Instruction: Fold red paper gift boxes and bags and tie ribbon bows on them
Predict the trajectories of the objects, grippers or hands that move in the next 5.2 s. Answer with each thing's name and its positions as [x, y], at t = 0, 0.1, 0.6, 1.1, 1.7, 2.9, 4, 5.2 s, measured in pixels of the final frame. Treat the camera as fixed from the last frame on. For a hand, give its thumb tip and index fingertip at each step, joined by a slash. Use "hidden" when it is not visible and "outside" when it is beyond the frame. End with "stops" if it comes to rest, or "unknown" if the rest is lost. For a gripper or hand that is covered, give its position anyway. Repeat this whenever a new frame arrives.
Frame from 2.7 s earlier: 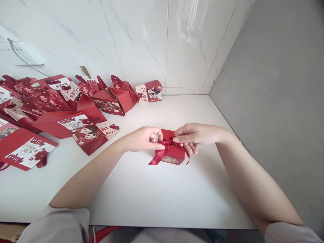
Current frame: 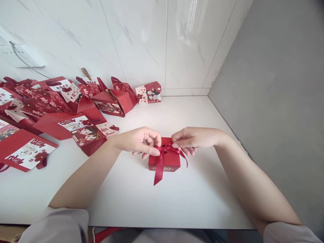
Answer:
small red gift box with ribbon bow: [165, 155] [166, 155] [169, 155] [165, 154] [165, 153] [165, 147] [171, 139] [170, 148]
left hand: [162, 154]/[155, 151] [160, 155]/[154, 154] [160, 149]/[156, 156] [158, 149]/[147, 153] [162, 145]/[145, 145] [158, 140]/[144, 142] [158, 133]/[149, 142] [172, 141]/[171, 140]
right hand: [174, 147]/[182, 152] [174, 147]/[182, 152] [174, 146]/[184, 150] [176, 148]/[184, 152] [175, 147]/[182, 152] [178, 142]/[188, 146] [182, 133]/[191, 137] [178, 140]/[186, 144]

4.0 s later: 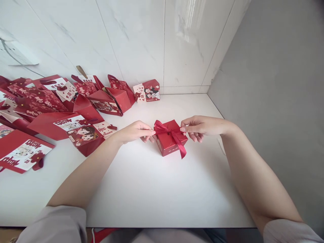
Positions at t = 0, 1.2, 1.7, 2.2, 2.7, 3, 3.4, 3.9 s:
small red gift box with ribbon bow: [170, 138] [169, 148] stops
left hand: [157, 133]/[147, 141] [171, 141]/[169, 139] [170, 141]/[168, 141] [160, 145]/[158, 135] [160, 142]/[158, 139] [162, 149]/[161, 153] [167, 147]/[162, 149] [167, 136]/[160, 142]
right hand: [181, 132]/[190, 135] [177, 139]/[185, 143] [178, 137]/[185, 141] [176, 132]/[186, 141] [178, 139]/[185, 142] [179, 140]/[185, 142] [179, 140]/[187, 140] [178, 138]/[188, 138]

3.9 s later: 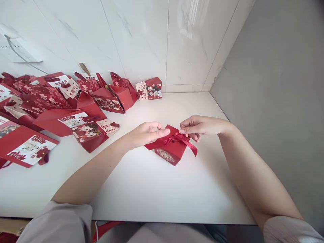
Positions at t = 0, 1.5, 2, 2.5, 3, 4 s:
small red gift box with ribbon bow: [171, 145] [169, 146] [171, 137] [167, 145] [169, 145] [171, 142]
left hand: [170, 133]/[163, 139] [164, 129]/[153, 135] [162, 130]/[152, 134] [164, 132]/[151, 135] [168, 139]/[157, 134] [169, 138]/[168, 139]
right hand: [181, 135]/[190, 136] [168, 141]/[169, 143] [174, 161]/[157, 152] [192, 159]/[189, 166] [194, 169]/[188, 175] [170, 164]/[181, 171]

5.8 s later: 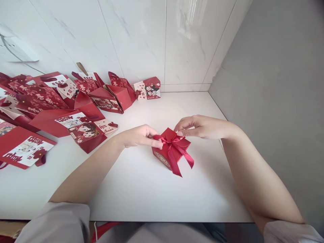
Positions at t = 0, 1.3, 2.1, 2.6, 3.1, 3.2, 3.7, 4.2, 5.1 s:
small red gift box with ribbon bow: [171, 148] [171, 145] [174, 144] [173, 142] [169, 124] [165, 120] [159, 116] [151, 111] [158, 115]
left hand: [164, 147]/[162, 148] [163, 140]/[152, 147] [174, 138]/[171, 139] [176, 158]/[152, 122] [171, 146]/[161, 121] [165, 138]/[159, 117] [156, 131]/[140, 105] [150, 122]/[138, 105] [159, 130]/[146, 113]
right hand: [181, 136]/[180, 139] [183, 134]/[195, 134] [176, 126]/[186, 131] [183, 111]/[180, 118] [183, 110]/[178, 117] [183, 110]/[174, 114] [167, 128]/[170, 108] [172, 116]/[163, 124] [171, 120]/[166, 128]

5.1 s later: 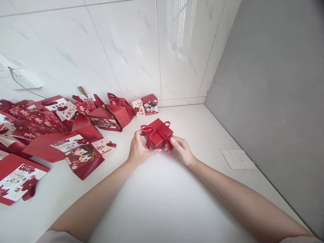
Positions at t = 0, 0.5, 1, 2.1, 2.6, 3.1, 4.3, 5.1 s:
small red gift box with ribbon bow: [157, 134] [158, 140] [160, 141] [159, 135] [158, 133] [160, 141] [161, 132] [161, 132]
left hand: [160, 149]/[146, 131] [146, 137]/[147, 133] [146, 134]/[151, 136] [158, 144]/[144, 126] [150, 144]/[147, 133] [149, 142]/[149, 134] [151, 140]/[156, 133] [153, 142]/[155, 133]
right hand: [171, 139]/[167, 147] [170, 137]/[171, 146] [176, 131]/[176, 140] [177, 131]/[173, 131] [176, 132]/[176, 132] [184, 126]/[180, 133] [170, 142]/[168, 123] [172, 139]/[169, 123]

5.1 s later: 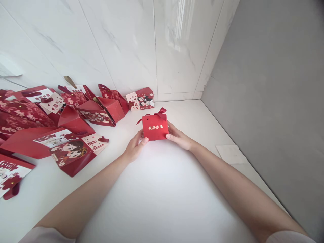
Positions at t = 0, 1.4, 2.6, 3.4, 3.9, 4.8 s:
small red gift box with ribbon bow: [155, 127] [154, 131] [151, 126] [149, 126] [155, 115] [139, 124]
left hand: [147, 138]/[149, 129] [138, 130]/[143, 126] [135, 132]/[153, 132] [134, 132]/[152, 135] [139, 135]/[150, 128] [125, 124]/[141, 121]
right hand: [166, 135]/[164, 118] [163, 133]/[157, 121] [163, 140]/[163, 118] [160, 136]/[162, 118] [166, 131]/[168, 114] [162, 141]/[159, 128]

